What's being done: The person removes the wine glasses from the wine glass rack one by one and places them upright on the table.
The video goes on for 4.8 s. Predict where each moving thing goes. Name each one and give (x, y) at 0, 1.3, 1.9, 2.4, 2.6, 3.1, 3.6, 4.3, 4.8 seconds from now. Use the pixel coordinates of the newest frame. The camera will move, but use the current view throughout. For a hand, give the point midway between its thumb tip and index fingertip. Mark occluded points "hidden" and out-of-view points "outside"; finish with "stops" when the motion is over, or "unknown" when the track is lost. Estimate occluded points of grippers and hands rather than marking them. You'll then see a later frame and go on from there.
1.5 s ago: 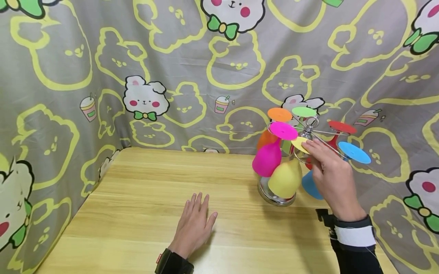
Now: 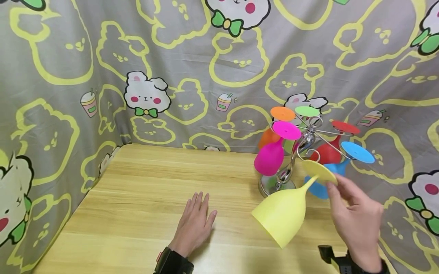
yellow plastic wine glass: (288, 207) (242, 194) (230, 194) (215, 184) (202, 179) (156, 174) (143, 173) (134, 167) (134, 166)
left hand: (215, 204) (239, 204) (232, 203) (218, 196) (205, 191) (166, 185) (150, 184) (143, 180) (142, 178)
right hand: (332, 179) (243, 212) (234, 212) (237, 210) (245, 209) (260, 213) (261, 217) stops

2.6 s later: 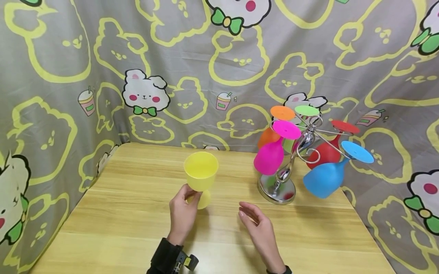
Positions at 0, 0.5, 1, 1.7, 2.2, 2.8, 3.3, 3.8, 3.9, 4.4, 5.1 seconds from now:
yellow plastic wine glass: (201, 178) (155, 173) (142, 172) (133, 166) stops
left hand: (205, 190) (165, 185) (148, 183) (142, 179) (141, 177) (148, 184) (183, 197) (191, 205) (192, 206) (193, 208) (194, 211)
right hand: (244, 208) (260, 212) (261, 216) (258, 218) (259, 219) (255, 215) (249, 214) (250, 211) (252, 210) (313, 183) (360, 157)

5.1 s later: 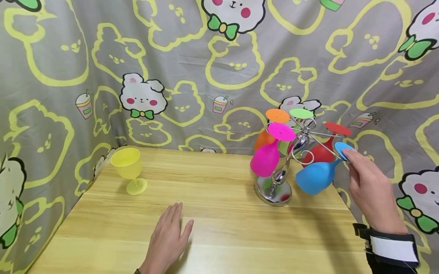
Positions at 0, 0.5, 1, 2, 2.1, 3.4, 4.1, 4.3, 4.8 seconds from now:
blue plastic wine glass: (320, 174) (320, 180) (311, 165) (330, 188) (328, 191) (231, 197) (221, 201) stops
right hand: (352, 158) (348, 157) (345, 140) (379, 173) (377, 178) (246, 208) (230, 214) stops

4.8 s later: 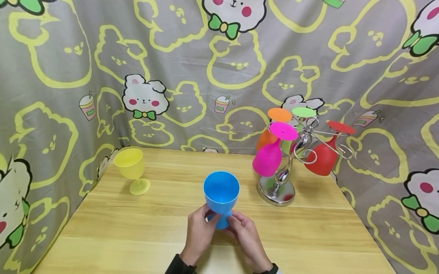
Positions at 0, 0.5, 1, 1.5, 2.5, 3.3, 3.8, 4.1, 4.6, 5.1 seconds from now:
blue plastic wine glass: (222, 199) (203, 189) (182, 182) (169, 180) (158, 169) stops
left hand: (225, 208) (207, 201) (187, 192) (176, 190) (166, 180) (173, 198) (204, 213) stops
right hand: (231, 214) (245, 212) (262, 217) (263, 221) (261, 223) (254, 220) (243, 215) (243, 213) (258, 192) (281, 151)

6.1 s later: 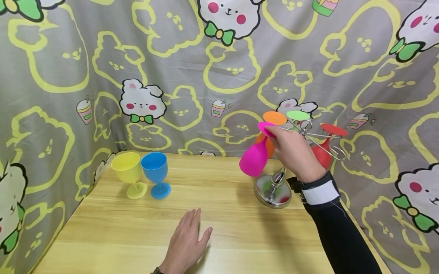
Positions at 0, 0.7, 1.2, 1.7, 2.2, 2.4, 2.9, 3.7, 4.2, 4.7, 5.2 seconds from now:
magenta plastic wine glass: (257, 155) (268, 158) (268, 170) (240, 222) (230, 223) (231, 212) (221, 205) (214, 204) (198, 202) (168, 199) (141, 199)
right hand: (271, 135) (285, 133) (287, 140) (265, 187) (252, 209) (245, 210) (233, 216) (228, 215) (235, 214) (248, 214) (251, 216)

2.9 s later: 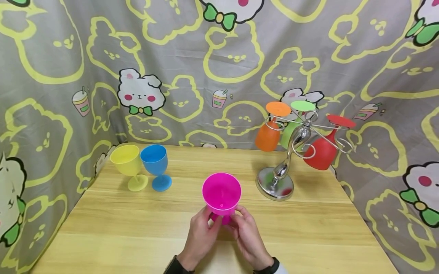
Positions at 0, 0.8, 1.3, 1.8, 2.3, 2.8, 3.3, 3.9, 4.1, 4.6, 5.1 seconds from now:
magenta plastic wine glass: (222, 199) (214, 199) (199, 196) (168, 193) (141, 193) (122, 191) (115, 188) stops
left hand: (227, 213) (219, 212) (202, 209) (174, 205) (151, 206) (133, 204) (126, 201) (126, 196) (126, 197) (130, 208) (184, 206)
right hand: (234, 210) (229, 209) (236, 208) (250, 209) (253, 210) (254, 211) (253, 212) (253, 213) (254, 213) (254, 212) (244, 208)

